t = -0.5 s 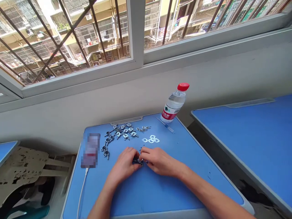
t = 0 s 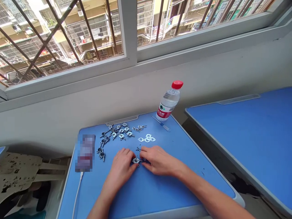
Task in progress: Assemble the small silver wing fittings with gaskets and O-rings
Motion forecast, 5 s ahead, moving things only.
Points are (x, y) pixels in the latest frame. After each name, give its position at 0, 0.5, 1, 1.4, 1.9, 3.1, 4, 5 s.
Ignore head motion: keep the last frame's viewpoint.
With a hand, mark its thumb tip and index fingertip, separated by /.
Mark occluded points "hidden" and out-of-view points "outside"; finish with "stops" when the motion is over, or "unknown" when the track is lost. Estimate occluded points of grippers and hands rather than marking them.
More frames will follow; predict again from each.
right hand: (144, 163)/(144, 162) (145, 161)/(145, 163) (144, 163)/(145, 166) (144, 163)/(146, 167) (144, 163)/(147, 167) (154, 142)/(152, 145) (143, 150)/(141, 150) (142, 158)/(139, 162)

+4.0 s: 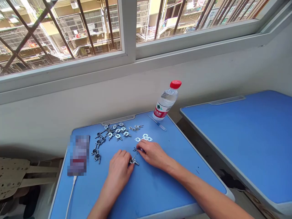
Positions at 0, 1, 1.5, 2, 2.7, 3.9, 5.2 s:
small thin screwdriver: hidden hidden hidden hidden (147, 143) (138, 157) (135, 155)
right hand: (140, 150)/(137, 150) (139, 159)/(136, 163) (139, 159)/(136, 163) (138, 159)/(136, 163) (143, 143)/(140, 149) (137, 156)/(134, 161) (139, 156)/(129, 150)

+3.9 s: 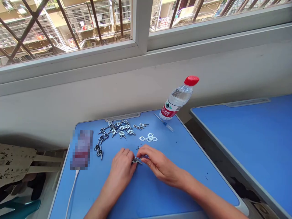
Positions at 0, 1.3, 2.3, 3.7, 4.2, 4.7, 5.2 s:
small thin screwdriver: (143, 157) (140, 155) (140, 154) (141, 157) (152, 142) hidden hidden
left hand: (133, 161)/(134, 163) (133, 162)/(134, 163) (133, 162)/(134, 164) (132, 161)/(134, 165) (132, 163)/(132, 162) (130, 175)/(131, 179) (127, 160)/(131, 161)
right hand: (142, 156)/(138, 161) (144, 156)/(134, 150) (143, 156)/(134, 146) (142, 160)/(136, 158) (152, 143)/(149, 142) (149, 143)/(144, 145) (142, 153)/(141, 154)

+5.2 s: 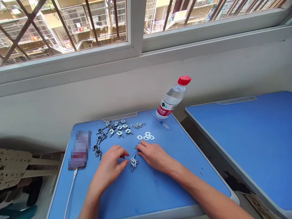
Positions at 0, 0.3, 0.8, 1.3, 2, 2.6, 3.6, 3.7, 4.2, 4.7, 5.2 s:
left hand: (125, 159)/(129, 159) (130, 165)/(138, 163) (134, 165)/(134, 165) (132, 162)/(133, 163) (133, 162)/(134, 164) (133, 162)/(135, 163) (132, 161)/(134, 163) (133, 162)/(134, 163) (133, 162)/(133, 164) (132, 162)/(134, 164) (133, 162)/(136, 162)
right hand: (139, 152)/(139, 153) (139, 150)/(140, 154) (141, 151)/(141, 155) (139, 156)/(138, 162) (137, 159)/(138, 163) (139, 157)/(139, 163) (139, 157)/(141, 164) (139, 156)/(139, 162) (144, 158)/(143, 166) (143, 158)/(141, 165) (145, 145)/(142, 149)

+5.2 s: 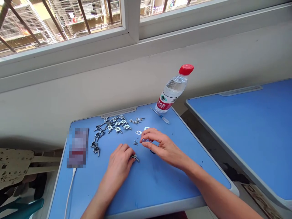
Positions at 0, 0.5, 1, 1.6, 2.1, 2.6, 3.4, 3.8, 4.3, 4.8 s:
silver wing fitting: (135, 156) (135, 156) (135, 157) (135, 157) (135, 156) (135, 156) (134, 156) (135, 156) (134, 154) (133, 150)
flat silver gasket: (135, 156) (135, 156) (135, 156) (135, 156) (135, 156) (135, 156) (134, 155) (135, 156) (134, 153) (133, 149)
small thin screwdriver: (146, 141) (142, 149) (140, 150) (136, 153) (137, 154) (138, 153) (138, 155) (138, 152) (140, 148) (137, 147)
left hand: (132, 157)/(135, 158) (133, 157)/(135, 158) (133, 157)/(135, 159) (133, 156)/(136, 156) (133, 155)/(133, 160) (132, 157)/(136, 157) (131, 155)/(133, 160) (133, 155)/(133, 159) (130, 155)/(132, 157) (130, 151)/(133, 153)
right hand: (143, 140)/(140, 145) (141, 150)/(138, 154) (140, 151)/(137, 155) (140, 153)/(128, 149) (141, 154)/(126, 151) (139, 152)/(130, 148) (136, 156)/(131, 158) (138, 151)/(135, 156) (137, 147)/(137, 149) (138, 143)/(133, 142)

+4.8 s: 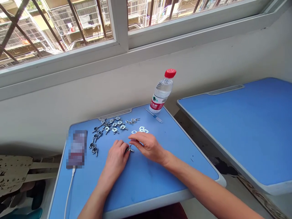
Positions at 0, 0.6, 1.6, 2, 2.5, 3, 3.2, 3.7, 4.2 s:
right hand: (132, 141)/(128, 140) (132, 141)/(122, 139) (132, 146)/(123, 142) (130, 143)/(130, 145) (133, 143)/(123, 139) (131, 146)/(123, 144) (133, 144)/(123, 143) (133, 142)/(128, 144) (133, 142)/(125, 142)

